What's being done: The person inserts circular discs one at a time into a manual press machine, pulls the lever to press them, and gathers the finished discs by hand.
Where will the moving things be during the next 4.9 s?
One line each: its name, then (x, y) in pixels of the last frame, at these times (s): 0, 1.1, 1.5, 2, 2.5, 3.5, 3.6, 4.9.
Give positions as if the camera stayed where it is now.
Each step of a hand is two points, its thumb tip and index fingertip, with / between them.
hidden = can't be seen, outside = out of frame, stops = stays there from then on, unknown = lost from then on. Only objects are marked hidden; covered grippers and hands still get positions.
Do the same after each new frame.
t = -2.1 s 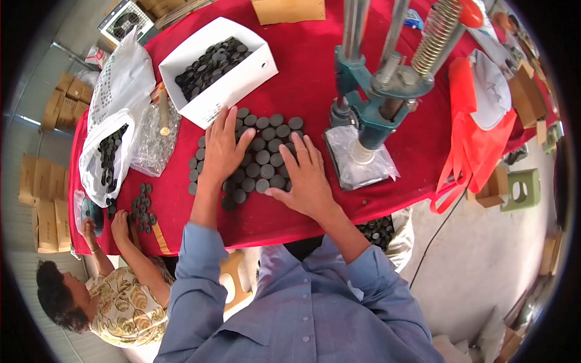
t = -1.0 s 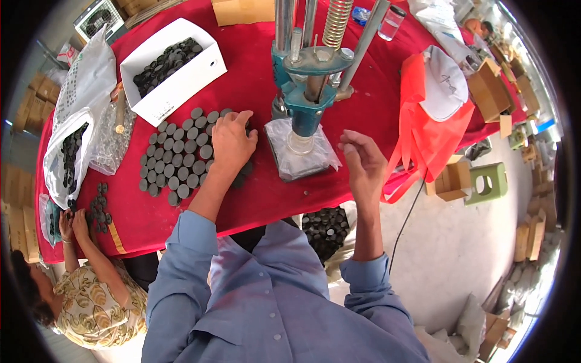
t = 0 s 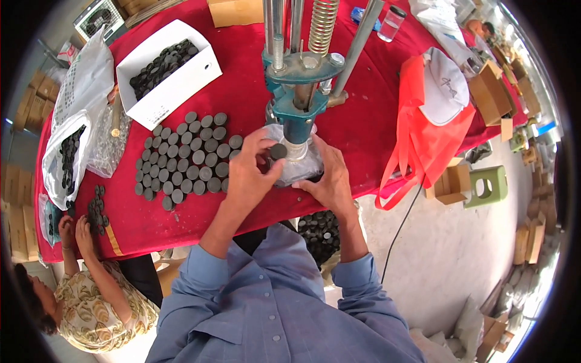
press lever with red knob: (360, 41) (376, 95) (373, 140) (371, 62) (377, 119) (365, 41) (367, 42) (379, 105)
dark gray disc: (278, 152) hidden hidden hidden (339, 122) stops
dark gray disc: hidden hidden (226, 190) (284, 152) hidden hidden hidden (333, 137)
dark gray disc: hidden (235, 172) (235, 172) (235, 172) (235, 172) (266, 167) (273, 164) hidden
dark gray disc: (234, 156) (234, 156) (234, 156) (234, 156) (234, 156) (234, 156) (234, 156) (262, 160)
left hand: (281, 163)/(265, 130) (244, 186)/(239, 171) (239, 200)/(237, 186) (292, 161)/(266, 127) (302, 157)/(270, 121) (270, 178)/(253, 151) (278, 174)/(259, 144) (267, 167)/(254, 147)
right hand: (297, 186)/(315, 137) (493, 122)/(461, 87) (431, 229)/(424, 206) (445, 1)/outside (468, 189)/(448, 153) outside outside (463, 142)/(441, 100)

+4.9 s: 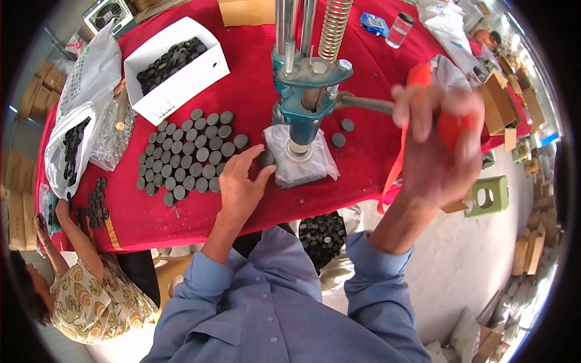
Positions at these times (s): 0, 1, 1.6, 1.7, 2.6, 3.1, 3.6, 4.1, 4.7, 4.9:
press lever with red knob: (386, 107) (376, 143) (377, 74) (377, 78) (383, 83) (380, 91) (379, 138) (379, 60) (376, 139) (376, 142)
dark gray disc: (241, 141) (243, 148) (293, 152) (291, 152) hidden hidden hidden hidden hidden hidden
dark gray disc: (228, 149) (228, 149) (228, 149) (228, 149) (258, 160) hidden hidden hidden hidden hidden
dark gray disc: (221, 169) (221, 169) (221, 169) (221, 169) (221, 169) (221, 169) (252, 159) (287, 149) hidden hidden
dark gray disc: (214, 184) (214, 184) (214, 184) (214, 184) (214, 184) (214, 184) (214, 184) (214, 184) (216, 196) (216, 200)
left hand: (270, 168)/(258, 146) (245, 158)/(243, 141) (301, 161)/(288, 131) (302, 160)/(288, 130) (263, 167)/(251, 141) (302, 158)/(282, 128) (232, 180)/(228, 163) (298, 160)/(282, 125) (255, 176)/(246, 161) (230, 209)/(228, 190)
right hand: (468, 145)/(447, 103) (430, 235)/(423, 197) (470, 42)/(427, 20) (465, 47)/(409, 17) (468, 61)/(424, 30) (480, 98)/(435, 57) (436, 230)/(425, 192) (469, 32)/(456, 28) (439, 229)/(429, 193) (432, 234)/(423, 198)

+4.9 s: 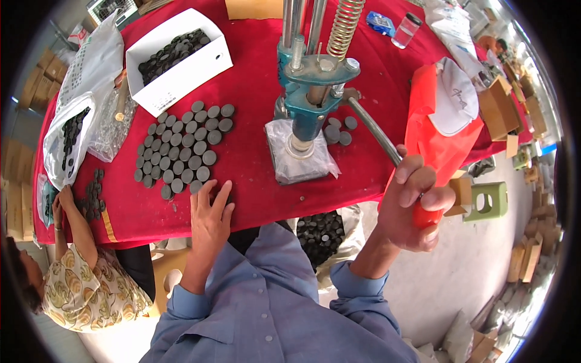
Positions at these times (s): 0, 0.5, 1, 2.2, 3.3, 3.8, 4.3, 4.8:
press lever with red knob: (383, 142) (392, 74) (392, 74) (383, 142) (386, 136) (399, 110) (390, 88) (381, 138)
dark gray disc: (216, 193) (286, 146) (287, 148) hidden hidden hidden hidden hidden
dark gray disc: (202, 173) (202, 173) (202, 173) hidden hidden (245, 162) hidden hidden
dark gray disc: (195, 187) (195, 187) (195, 187) (195, 187) (195, 187) (195, 187) (195, 187) (194, 200)
left hand: (230, 202)/(228, 183) (297, 155)/(279, 122) (299, 157)/(282, 121) (216, 166)/(212, 148) (253, 167)/(245, 149) (252, 173)/(241, 146) (307, 154)/(290, 120) (202, 207)/(194, 192)
right hand: (434, 239)/(428, 201) (481, 56)/(430, 21) (484, 52)/(432, 19) (427, 238)/(425, 210) (446, 233)/(435, 200) (490, 170)/(464, 118) (496, 103)/(452, 51) (434, 238)/(431, 204)

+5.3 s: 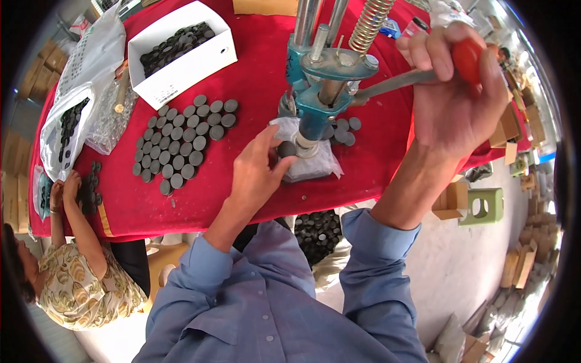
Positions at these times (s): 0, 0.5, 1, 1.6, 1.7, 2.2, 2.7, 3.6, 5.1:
press lever with red knob: (403, 80) (396, 136) (406, 117) (415, 102) (414, 100) (406, 75) (405, 114) (397, 138) (389, 139)
dark gray disc: (216, 132) (216, 132) (220, 133) (224, 133) (229, 135) (299, 147) hidden hidden hidden
dark gray disc: (188, 172) (188, 172) (188, 172) (188, 172) (188, 172) (188, 172) (188, 172) (229, 159) hidden
left hand: (290, 160)/(273, 127) (289, 147)/(271, 118) (230, 150)/(229, 133) (222, 141)/(216, 125) (230, 144)/(225, 128) (304, 156)/(286, 125) (288, 156)/(271, 130) (236, 166)/(224, 148) (228, 153)/(195, 137)
right hand: (502, 74)/(454, 32) (454, 235)/(445, 203) (488, 195)/(472, 140) (509, 133)/(471, 78) (509, 124)/(471, 72) (490, 42)/(446, 19) (493, 182)/(470, 134) (453, 233)/(446, 201) (434, 247)/(429, 223)

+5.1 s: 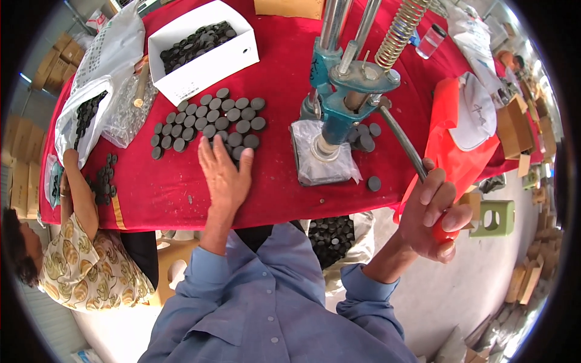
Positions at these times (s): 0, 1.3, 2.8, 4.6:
press lever with red knob: (409, 148) (434, 115) (411, 154) (430, 132)
dark gray disc: (240, 153) (315, 150) hidden hidden
dark gray disc: hidden (263, 155) hidden (291, 161)
left hand: (247, 153)/(215, 136) (335, 160)/(313, 121) (275, 167)/(268, 153) (297, 166)/(284, 146)
right hand: (447, 256)/(443, 232) (520, 152)/(492, 97) (446, 256)/(444, 225) (500, 201)/(483, 153)

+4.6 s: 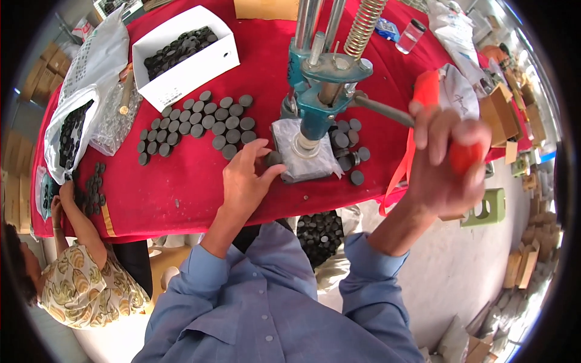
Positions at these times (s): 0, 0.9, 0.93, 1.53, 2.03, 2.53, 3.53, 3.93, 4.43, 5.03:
press lever with red knob: (402, 118) (390, 143) (390, 138) (396, 72) (386, 142) (403, 86) (408, 102) (407, 102) (401, 112) (389, 135)
dark gray disc: (230, 152) (231, 157) (231, 157) (296, 147) hidden hidden hidden hidden hidden hidden
dark gray disc: (248, 138) (248, 138) (248, 138) (248, 138) (249, 139) (276, 151) hidden hidden hidden hidden
left hand: (278, 165)/(265, 146) (234, 162)/(232, 148) (234, 164)/(233, 150) (309, 156)/(293, 126) (256, 151)/(249, 135) (281, 159)/(270, 142) (314, 151)/(292, 120) (308, 153)/(289, 121) (312, 154)/(291, 120) (222, 154)/(220, 140)
right hand: (481, 180)/(459, 133) (435, 237)/(428, 201) (439, 235)/(432, 197) (485, 57)/(448, 29) (434, 241)/(424, 210) (491, 90)/(450, 43) (494, 127)/(455, 75) (495, 128)/(455, 75) (484, 169)/(459, 118) (441, 228)/(435, 198)

